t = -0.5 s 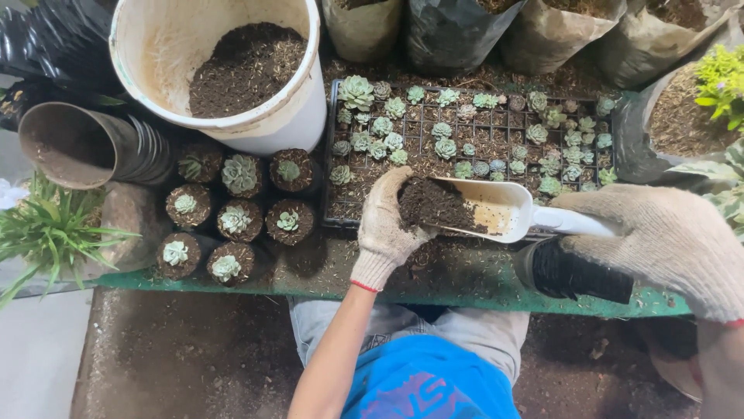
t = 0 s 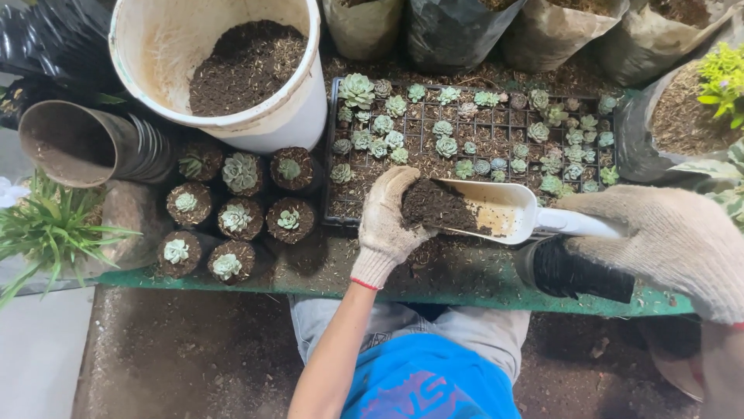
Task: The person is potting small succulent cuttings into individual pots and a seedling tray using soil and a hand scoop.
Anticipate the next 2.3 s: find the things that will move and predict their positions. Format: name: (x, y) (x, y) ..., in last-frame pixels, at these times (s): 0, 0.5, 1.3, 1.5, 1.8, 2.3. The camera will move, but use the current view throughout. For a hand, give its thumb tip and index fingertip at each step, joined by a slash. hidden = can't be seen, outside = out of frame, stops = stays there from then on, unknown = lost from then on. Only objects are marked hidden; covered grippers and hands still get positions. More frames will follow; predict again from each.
white plastic scoop: (514, 214) (517, 167) (245, 90) stops
left hand: (436, 224)/(417, 174) (440, 219)/(415, 170) (390, 209)/(380, 182) (400, 200)/(389, 180) (394, 196)/(392, 179) (390, 193)/(392, 179)
right hand: (551, 248)/(537, 232) (570, 203)/(557, 175) (361, 104)/(348, 95) (425, 161)/(420, 158) (415, 173)/(408, 167) (404, 174)/(400, 167)

